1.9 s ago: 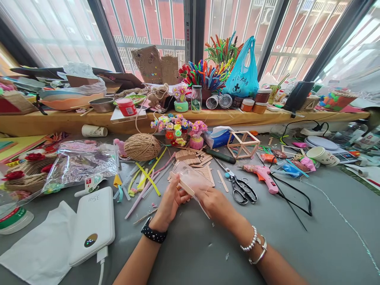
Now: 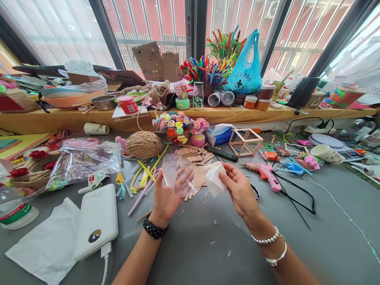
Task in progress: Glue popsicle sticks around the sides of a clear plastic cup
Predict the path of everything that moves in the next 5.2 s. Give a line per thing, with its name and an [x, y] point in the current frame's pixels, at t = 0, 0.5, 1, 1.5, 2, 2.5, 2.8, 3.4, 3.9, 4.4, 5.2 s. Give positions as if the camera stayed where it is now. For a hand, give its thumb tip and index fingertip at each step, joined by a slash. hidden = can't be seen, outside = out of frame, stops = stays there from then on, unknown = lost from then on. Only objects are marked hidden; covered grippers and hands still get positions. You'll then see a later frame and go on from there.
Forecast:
clear plastic cup: [178, 175] [177, 174] [178, 173] [190, 174] [187, 175] [184, 173] [183, 174] [179, 174] [182, 175] [186, 176] [181, 175]
folded white tissue: [214, 177] [218, 176] [230, 187] [199, 180] [197, 184] [197, 189] [198, 188] [202, 185] [194, 189] [197, 196] [192, 191]
left hand: [163, 169]/[184, 165] [162, 168]/[184, 164] [165, 168]/[185, 166] [178, 169]/[187, 164] [175, 170]/[186, 166] [183, 173]/[188, 168] [183, 174]/[182, 167] [178, 171]/[185, 167] [174, 170]/[186, 166] [181, 172]/[188, 169] [174, 170]/[184, 168]
right hand: [220, 172]/[221, 165] [222, 170]/[222, 168] [225, 174]/[220, 171] [212, 188]/[202, 184] [199, 188]/[193, 187] [199, 191]/[195, 186] [202, 189]/[197, 185] [207, 187]/[200, 179] [203, 194]/[191, 187] [201, 199]/[187, 196] [200, 198]/[192, 199]

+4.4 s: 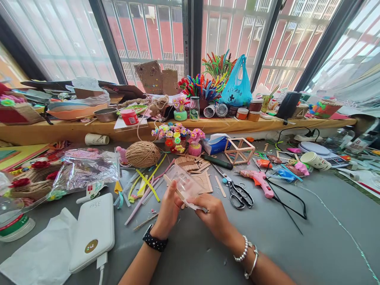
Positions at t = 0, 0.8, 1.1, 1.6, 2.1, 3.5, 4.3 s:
clear plastic cup: [183, 184] [178, 183] [180, 183] [184, 184] [180, 183] [183, 183] [167, 179]
folded white tissue: [194, 203] [189, 199] [193, 193] [192, 191] [190, 200] [191, 188] [208, 177]
left hand: [179, 180]/[185, 177] [172, 178]/[182, 176] [176, 180]/[183, 177] [180, 181]/[183, 176] [177, 179]/[181, 174] [180, 183]/[182, 175] [155, 178]/[176, 174]
right hand: [198, 206]/[184, 203] [197, 206]/[189, 207] [203, 199]/[192, 196] [198, 198]/[190, 192] [197, 208]/[185, 205] [196, 196]/[192, 188] [212, 185]/[209, 179]

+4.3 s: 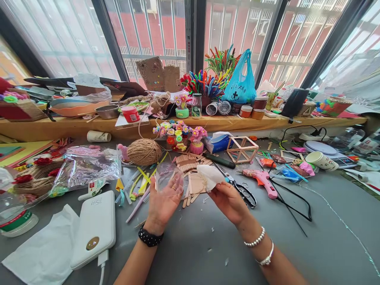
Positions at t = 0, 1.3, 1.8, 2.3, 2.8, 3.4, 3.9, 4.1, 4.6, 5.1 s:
clear plastic cup: [168, 177] [202, 194] [204, 196] [204, 193] [204, 193] [203, 191] [203, 192] [191, 185] [183, 178] [188, 186]
folded white tissue: [210, 176] [194, 184] [194, 186] [196, 186] [196, 186] [197, 187] [200, 188] [203, 187] [225, 171] [206, 177]
left hand: [157, 176]/[177, 172] [182, 183]/[188, 172] [185, 187]/[185, 173] [186, 187]/[183, 173] [186, 187]/[182, 173] [188, 188]/[184, 172] [188, 189]/[185, 173] [179, 183]/[180, 171] [165, 174]/[174, 170] [180, 180]/[177, 175]
right hand: [214, 185]/[211, 178] [202, 200]/[197, 181] [204, 202]/[195, 180] [204, 194]/[196, 179] [203, 196]/[197, 179] [204, 193]/[195, 186] [204, 191]/[195, 185] [209, 189]/[201, 184] [228, 176]/[225, 172] [212, 187]/[206, 182]

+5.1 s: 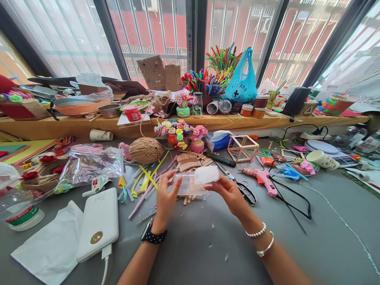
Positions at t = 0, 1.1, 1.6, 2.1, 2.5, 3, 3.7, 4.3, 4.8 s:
clear plastic cup: [189, 184] [193, 198] [192, 198] [194, 198] [197, 190] [186, 171] [192, 166] [207, 175] [209, 177]
folded white tissue: [206, 175] hidden [23, 244] stops
right hand: [212, 184]/[206, 180] [198, 198]/[192, 192] [198, 198]/[191, 192] [202, 195]/[191, 191] [220, 175]/[214, 172] [226, 184]/[221, 185] [228, 185]/[221, 175] [227, 169]/[220, 169] [227, 170]/[224, 170]

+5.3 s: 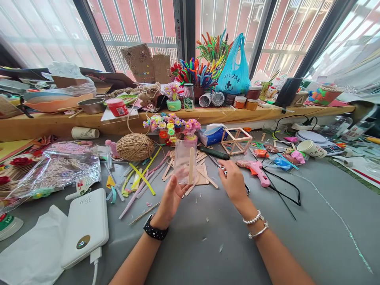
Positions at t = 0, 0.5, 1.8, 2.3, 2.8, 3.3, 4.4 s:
clear plastic cup: [186, 162] [186, 166] [191, 171] [191, 173] stops
wooden popsicle stick: [212, 182] [208, 177] [193, 172] [193, 172] [194, 175] stops
left hand: [176, 173]/[187, 167] [182, 176]/[186, 166] [195, 184]/[192, 172] [198, 187]/[193, 171] [200, 190]/[191, 169] [201, 193]/[196, 169] [201, 193]/[199, 172]
right hand: [220, 169]/[216, 164] [213, 180]/[215, 183] [196, 183]/[203, 186] [197, 183]/[205, 187] [195, 187]/[204, 188] [198, 182]/[205, 174] [194, 200]/[201, 162]

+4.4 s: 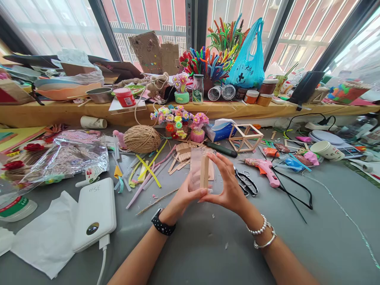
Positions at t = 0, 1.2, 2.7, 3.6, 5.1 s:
clear plastic cup: [199, 169] [200, 170] [198, 170] [192, 168] [168, 160]
wooden popsicle stick: [203, 172] [204, 171] [203, 172] [201, 170] [169, 158]
pink hot glue gun: [265, 169] [265, 169] [265, 169] [265, 169] [259, 163]
left hand: [208, 189]/[206, 168] [208, 186]/[205, 166] [206, 186]/[199, 165] [204, 182]/[185, 161] [179, 167]/[172, 158]
right hand: [200, 195]/[210, 157] [202, 201]/[211, 156] [202, 195]/[213, 156] [200, 195]/[204, 160] [251, 162]/[251, 164]

